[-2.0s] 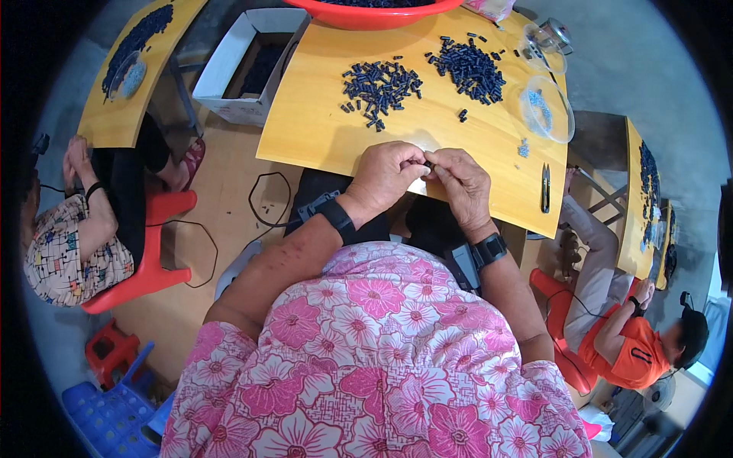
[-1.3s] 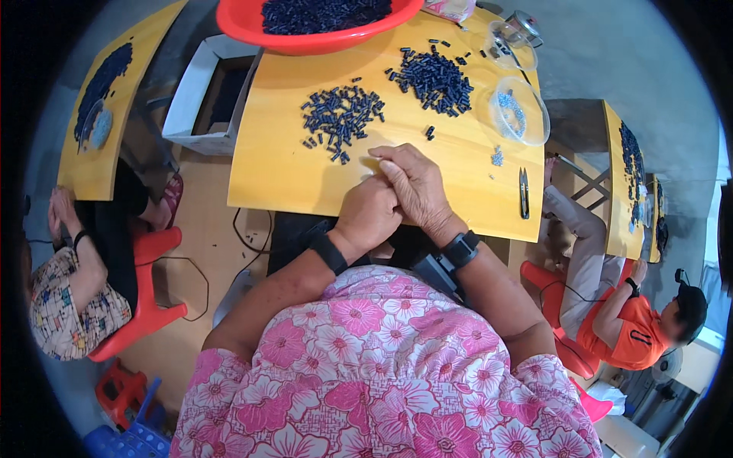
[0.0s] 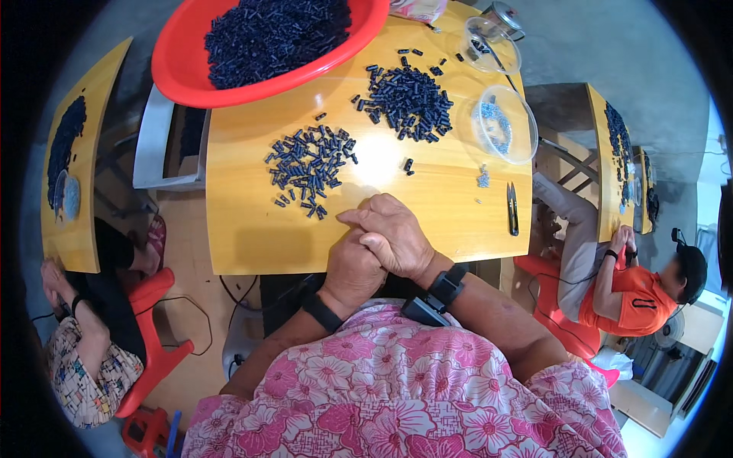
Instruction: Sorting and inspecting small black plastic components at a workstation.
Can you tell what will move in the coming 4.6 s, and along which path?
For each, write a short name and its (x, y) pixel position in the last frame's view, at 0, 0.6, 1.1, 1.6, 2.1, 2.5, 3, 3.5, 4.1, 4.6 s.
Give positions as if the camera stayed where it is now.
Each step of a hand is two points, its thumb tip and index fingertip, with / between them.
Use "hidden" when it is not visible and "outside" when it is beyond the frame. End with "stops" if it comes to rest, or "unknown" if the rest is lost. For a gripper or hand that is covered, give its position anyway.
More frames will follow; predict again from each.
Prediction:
small black plastic component: hidden (400, 240) (429, 282) hidden hidden hidden hidden hidden hidden hidden
small black plastic stem: (409, 163) (409, 163) (409, 163) (409, 163) (409, 163) (413, 165) (432, 172) (406, 229) (401, 244) (392, 244)
left hand: (388, 251)/(390, 240) (391, 247)/(388, 245) (423, 284)/(424, 276) (392, 248)/(399, 236) (380, 241)/(385, 237) (381, 246)/(386, 238) (382, 242)/(385, 234) (401, 234)/(402, 224) (398, 246)/(395, 241) (392, 247)/(386, 245)
right hand: (359, 240)/(346, 216) (419, 233)/(403, 220) (440, 284)/(435, 279) (484, 266)/(486, 261) (434, 176)/(435, 165) (416, 163)/(412, 161) (436, 176)/(434, 171) (411, 228)/(408, 225) (412, 240)/(407, 241) (483, 195)/(484, 189)

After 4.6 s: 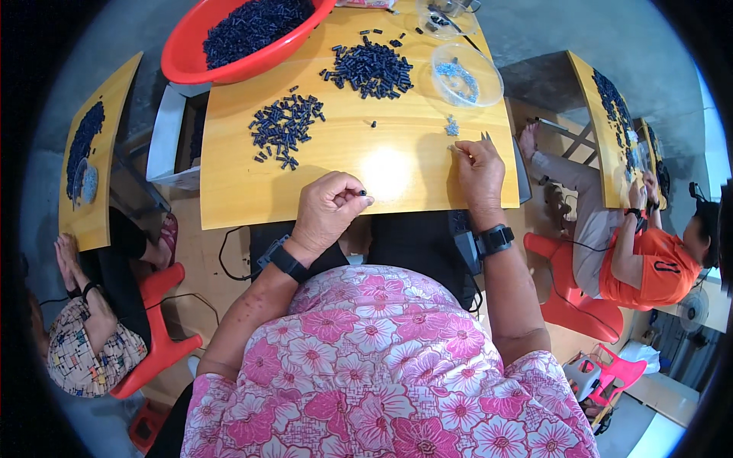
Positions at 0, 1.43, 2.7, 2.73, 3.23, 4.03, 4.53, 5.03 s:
small black plastic stem: (362, 192) (369, 189) (368, 180) stops
left hand: (366, 200)/(359, 196) (372, 196)/(367, 189) (370, 184)/(367, 184) stops
right hand: (461, 151)/(461, 145) (381, 187)/(380, 177) (377, 189)/(374, 179) (377, 189)/(374, 179) (381, 177)/(376, 174) (371, 189)/(368, 179) (386, 187)/(371, 176) (392, 139)/(392, 123)

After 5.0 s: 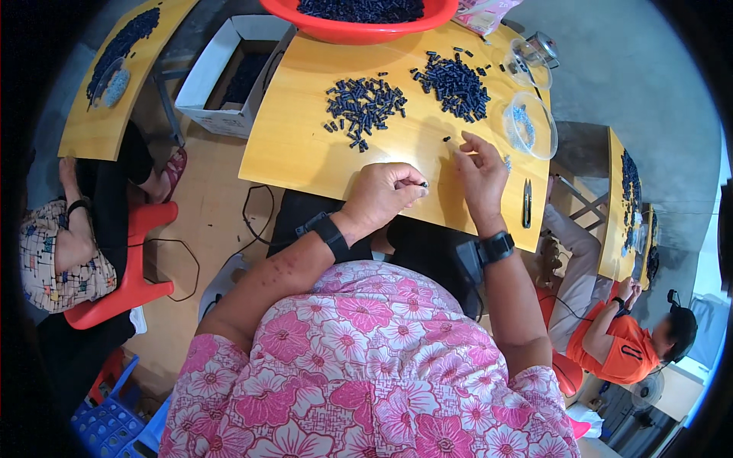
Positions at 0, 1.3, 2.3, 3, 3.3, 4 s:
small black plastic cap: (447, 139) (450, 183) (431, 186) stops
right hand: (452, 157)/(456, 143) (453, 183)/(444, 168) (438, 182)/(430, 179) (434, 185)/(430, 184) stops

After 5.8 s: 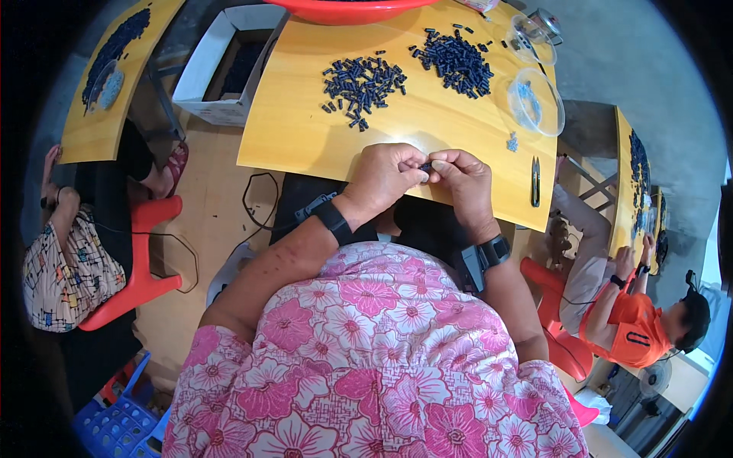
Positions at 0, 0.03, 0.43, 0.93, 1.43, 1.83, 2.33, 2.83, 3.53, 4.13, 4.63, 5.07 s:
left hand: (420, 172)/(421, 169) (420, 171)/(421, 168) (422, 170)/(421, 165) (422, 170)/(420, 170) (419, 169)/(420, 167) (420, 172)/(420, 167) (412, 180)/(416, 178) (414, 189)/(416, 182) (418, 190)/(418, 185) (411, 171)/(413, 165) (415, 185)/(418, 181) (420, 187)/(422, 187)
right hand: (435, 164)/(432, 162) (436, 163)/(432, 161) (440, 161)/(434, 156) (437, 165)/(432, 163) (432, 164)/(429, 161) (444, 149)/(436, 145) (408, 127)/(405, 123) (402, 131)/(395, 131) (397, 140)/(392, 137) (436, 165)/(427, 152) (426, 182)/(417, 171) (430, 186)/(423, 171)

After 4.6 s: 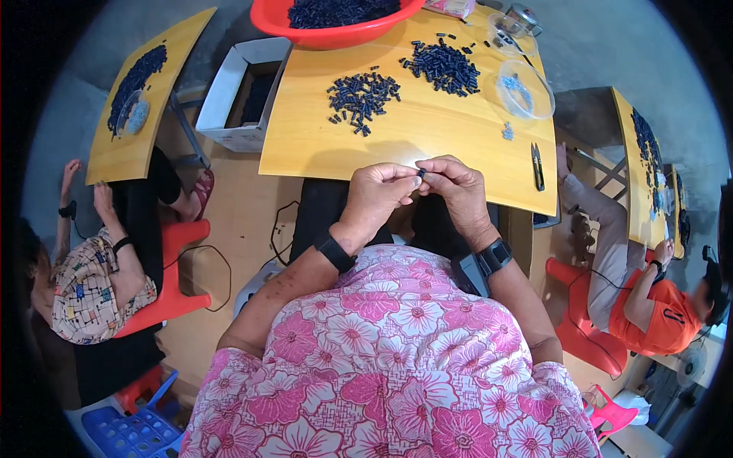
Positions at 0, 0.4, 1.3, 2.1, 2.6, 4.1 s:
bunch of black plastic components: hidden hidden (463, 80) (463, 80) (456, 83) (436, 102)
left hand: (417, 179)/(420, 177) (421, 181)/(424, 181) (422, 179)/(427, 172) (415, 168)/(417, 166) (418, 171)/(418, 168) (417, 168)/(417, 155)
right hand: (428, 176)/(418, 168) (431, 179)/(423, 167) (513, 236)/(514, 230) (480, 116)/(481, 92) (452, 93)/(461, 69) (460, 134)/(457, 129)

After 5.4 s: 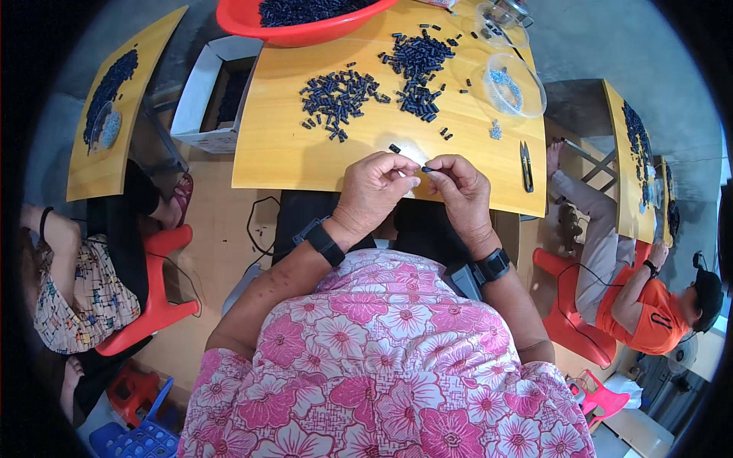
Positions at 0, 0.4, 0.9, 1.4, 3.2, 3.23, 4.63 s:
small black plastic component: (426, 169) (420, 174) stops
right hand: (431, 175)/(429, 169) (427, 180)/(423, 172) (426, 182)/(423, 172) (429, 184)/(426, 174) (500, 150)/(500, 150) (500, 150)/(499, 150) (485, 155)/(487, 153)

